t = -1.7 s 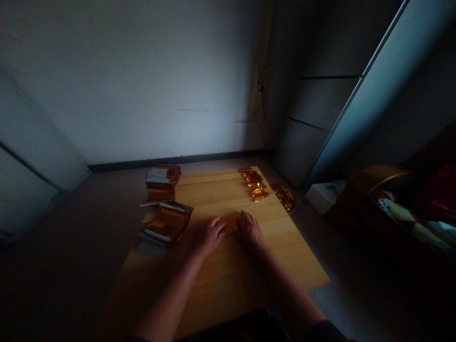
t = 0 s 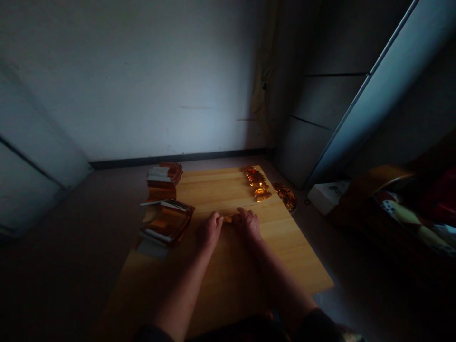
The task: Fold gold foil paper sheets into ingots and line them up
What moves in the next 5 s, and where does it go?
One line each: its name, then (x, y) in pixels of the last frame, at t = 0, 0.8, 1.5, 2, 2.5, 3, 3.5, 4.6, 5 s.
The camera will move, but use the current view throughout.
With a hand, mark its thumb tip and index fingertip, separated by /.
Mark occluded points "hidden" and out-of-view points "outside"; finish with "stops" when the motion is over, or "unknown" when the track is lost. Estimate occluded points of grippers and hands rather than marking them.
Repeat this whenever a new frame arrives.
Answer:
left hand: (221, 217)/(219, 220) (221, 217)/(220, 209) (221, 216)/(222, 214) (220, 217)/(222, 219) stops
right hand: (237, 217)/(236, 210) (238, 218)/(236, 215) (237, 219)/(237, 213) (243, 217)/(239, 220) (242, 217)/(240, 219) (232, 221)/(230, 220) (223, 219)/(231, 218) (250, 216)/(248, 216) (235, 222)/(233, 221)

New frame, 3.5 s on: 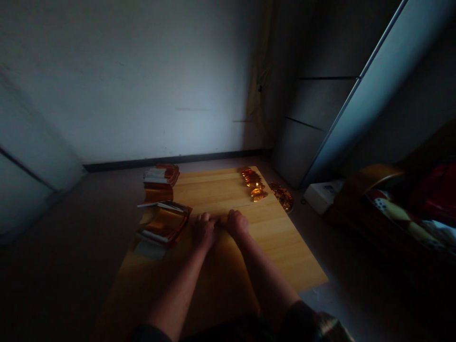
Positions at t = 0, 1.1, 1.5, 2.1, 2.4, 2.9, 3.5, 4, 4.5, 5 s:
left hand: (216, 224)/(220, 221) (216, 224)/(220, 218) (221, 222)/(219, 220) (215, 223)/(220, 216) (216, 224)/(217, 215) (214, 228)/(218, 226) (214, 228)/(219, 224) (216, 226)/(219, 220) (213, 222)/(216, 215) (213, 220)/(212, 211)
right hand: (221, 220)/(229, 218) (247, 216)/(245, 215) (233, 222)/(230, 221) (237, 223)/(234, 217) (236, 223)/(234, 217) (238, 224)/(234, 224) (240, 226)/(235, 218) (238, 223)/(236, 215) (232, 225)/(229, 223) (233, 226)/(230, 226)

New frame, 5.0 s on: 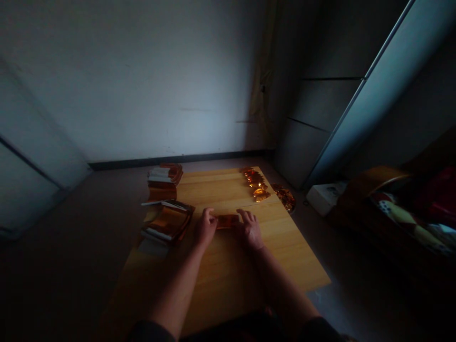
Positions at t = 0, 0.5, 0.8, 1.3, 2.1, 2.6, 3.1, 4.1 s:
left hand: (215, 220)/(214, 211) (216, 220)/(213, 215) (214, 222)/(215, 219) (212, 224)/(220, 223) (210, 227)/(219, 226) (209, 231)/(219, 228) (210, 232)/(219, 229) (215, 226)/(217, 228)

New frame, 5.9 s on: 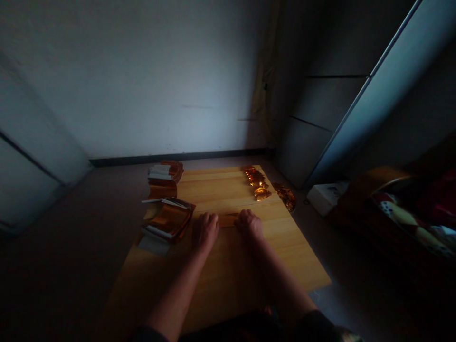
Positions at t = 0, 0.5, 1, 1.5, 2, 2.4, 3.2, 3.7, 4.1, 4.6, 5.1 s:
left hand: (216, 222)/(216, 223) (217, 228)/(220, 232) (216, 232)/(222, 231) (215, 233)/(222, 229) (216, 233)/(224, 228) (216, 233)/(223, 228) (216, 232)/(223, 227) (216, 233)/(223, 228) (216, 234)/(224, 227) (213, 233)/(221, 222) (215, 234)/(220, 233)
right hand: (239, 220)/(241, 219) (236, 221)/(233, 224) (227, 223)/(234, 222) (239, 223)/(237, 222) (250, 218)/(248, 221) (233, 219)/(239, 205) (244, 217)/(249, 206) (231, 225)/(238, 208) (238, 224)/(237, 215) (239, 224)/(233, 224) (241, 224)/(235, 223)

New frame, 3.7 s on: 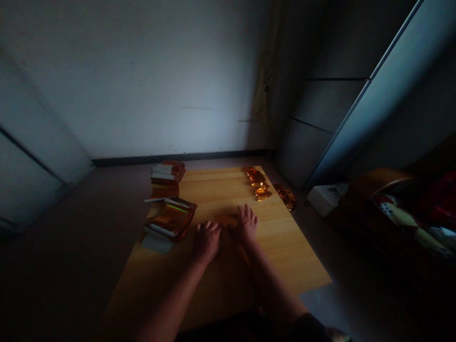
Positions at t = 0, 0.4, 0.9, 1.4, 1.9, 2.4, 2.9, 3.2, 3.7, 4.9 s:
left hand: (217, 232)/(224, 227) (216, 233)/(224, 227) (214, 233)/(222, 222) (216, 234)/(221, 233) (213, 230)/(218, 225) (214, 232)/(218, 231) (223, 237)/(228, 231) (223, 240)/(229, 233) (220, 237)/(225, 235) (228, 226)/(226, 231)
right hand: (231, 224)/(239, 208) (239, 224)/(238, 216) (239, 223)/(234, 224) (241, 224)/(235, 223) (238, 225)/(235, 223) (237, 227)/(233, 228) (235, 234)/(232, 232) (241, 238)/(237, 232) (242, 238)/(237, 231) (249, 236)/(244, 233)

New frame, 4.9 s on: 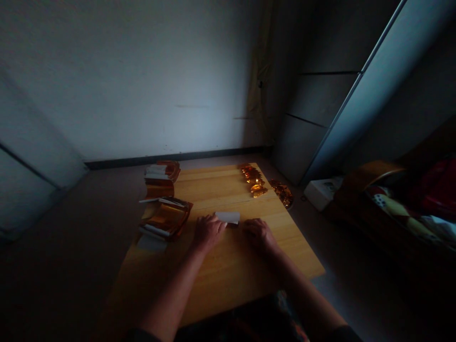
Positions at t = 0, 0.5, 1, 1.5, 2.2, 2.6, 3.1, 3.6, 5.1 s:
gold foil paper sheet: (228, 219) (229, 220) (228, 225) (226, 225) (225, 226) (226, 228) (226, 229) (229, 230) (232, 230)
left hand: (225, 224)/(223, 229) (226, 217)/(221, 225) (229, 237)/(227, 231) (228, 240)/(229, 229) (230, 241)/(232, 228) (228, 244)/(227, 232) (227, 244)/(226, 238) (228, 244)/(230, 229) (226, 235)/(228, 227)
right hand: (246, 232)/(241, 229) (245, 234)/(238, 227) (244, 228)/(239, 224) (234, 220)/(235, 213) (230, 217)/(228, 217) (228, 226)/(224, 223) (226, 227)/(225, 225) (238, 232)/(235, 230) (235, 236)/(236, 231)

